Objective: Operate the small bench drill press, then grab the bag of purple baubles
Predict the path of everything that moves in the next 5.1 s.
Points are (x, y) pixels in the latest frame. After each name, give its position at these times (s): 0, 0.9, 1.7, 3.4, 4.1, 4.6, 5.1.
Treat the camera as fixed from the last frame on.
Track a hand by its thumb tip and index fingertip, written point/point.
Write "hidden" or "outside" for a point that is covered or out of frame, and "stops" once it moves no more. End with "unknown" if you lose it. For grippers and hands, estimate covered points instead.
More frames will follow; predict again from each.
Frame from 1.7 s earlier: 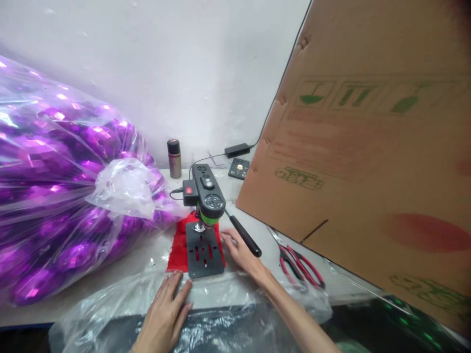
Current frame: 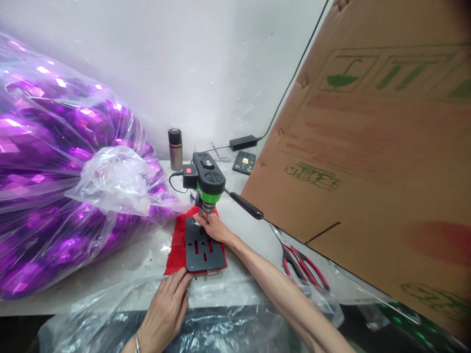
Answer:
black and green bench drill press: (206, 197) (210, 201) hidden (210, 208) (210, 203) (210, 200) (210, 212)
red cloth: (195, 244) (196, 247) (199, 256) (200, 256) (199, 258) stops
empty clear plastic bag: (195, 318) (196, 315) (196, 315) (204, 324) (201, 315) (201, 310) (197, 314)
left hand: (185, 294)/(192, 279) (188, 290)/(193, 277) (183, 301)/(194, 289) (176, 283)/(181, 272) (183, 291)/(191, 281) (181, 281)/(187, 269) (178, 279)/(183, 259)

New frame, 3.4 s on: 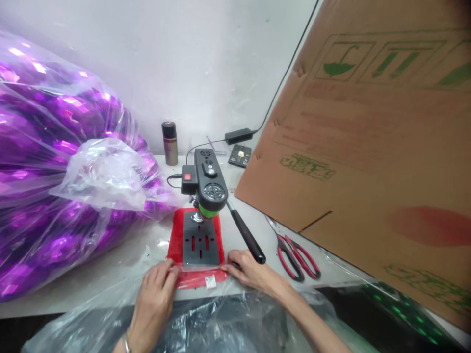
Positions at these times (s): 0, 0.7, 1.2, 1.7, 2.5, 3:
black and green bench drill press: (206, 202) (206, 197) (206, 193) (206, 205) (205, 215) (202, 217)
empty clear plastic bag: (202, 314) (200, 308) (199, 304) (196, 307) (189, 330) (188, 341)
left hand: (173, 277)/(178, 266) (181, 284)/(188, 274) (179, 275)/(185, 262) (175, 273)/(180, 253) (169, 293)/(176, 269) outside/(175, 339)

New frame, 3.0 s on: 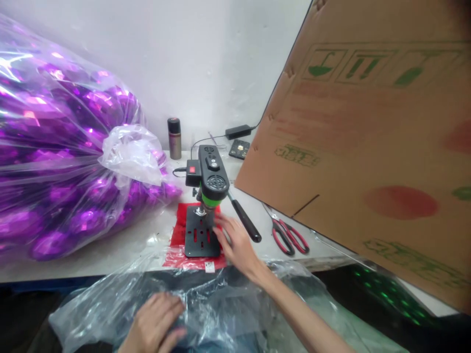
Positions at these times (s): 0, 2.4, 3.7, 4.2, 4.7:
large bag of purple baubles: (74, 145) (74, 145) outside outside outside
empty clear plastic bag: (195, 304) hidden (185, 269) (185, 269) (184, 273)

